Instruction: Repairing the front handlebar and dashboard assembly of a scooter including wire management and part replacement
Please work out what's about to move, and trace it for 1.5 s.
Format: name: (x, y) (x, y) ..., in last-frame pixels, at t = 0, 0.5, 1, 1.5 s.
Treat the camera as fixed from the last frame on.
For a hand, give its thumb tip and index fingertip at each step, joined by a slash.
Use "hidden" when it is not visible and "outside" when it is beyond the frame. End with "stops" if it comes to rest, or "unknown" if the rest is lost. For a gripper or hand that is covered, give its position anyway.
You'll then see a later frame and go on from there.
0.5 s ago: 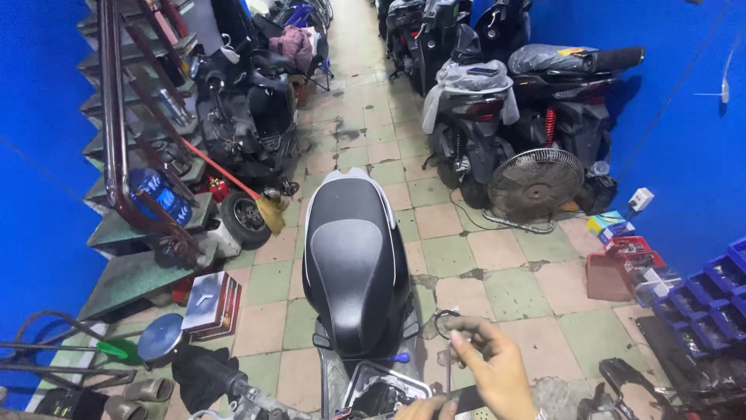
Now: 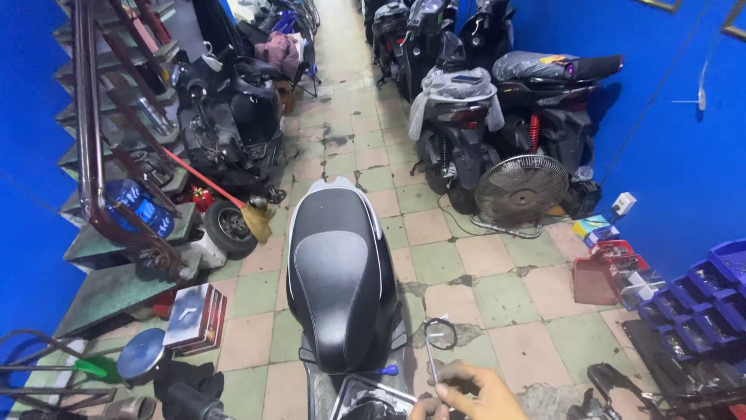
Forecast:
L-shaped metal wrench: (434, 369) (402, 323) (428, 369) hidden
left hand: (442, 404)/(445, 402) (432, 350)/(431, 366) (423, 342)/(412, 352) (438, 345)/(424, 360)
right hand: (437, 386)/(433, 385) (414, 336)/(416, 339) (440, 370)/(434, 371) (402, 400)/(400, 387)

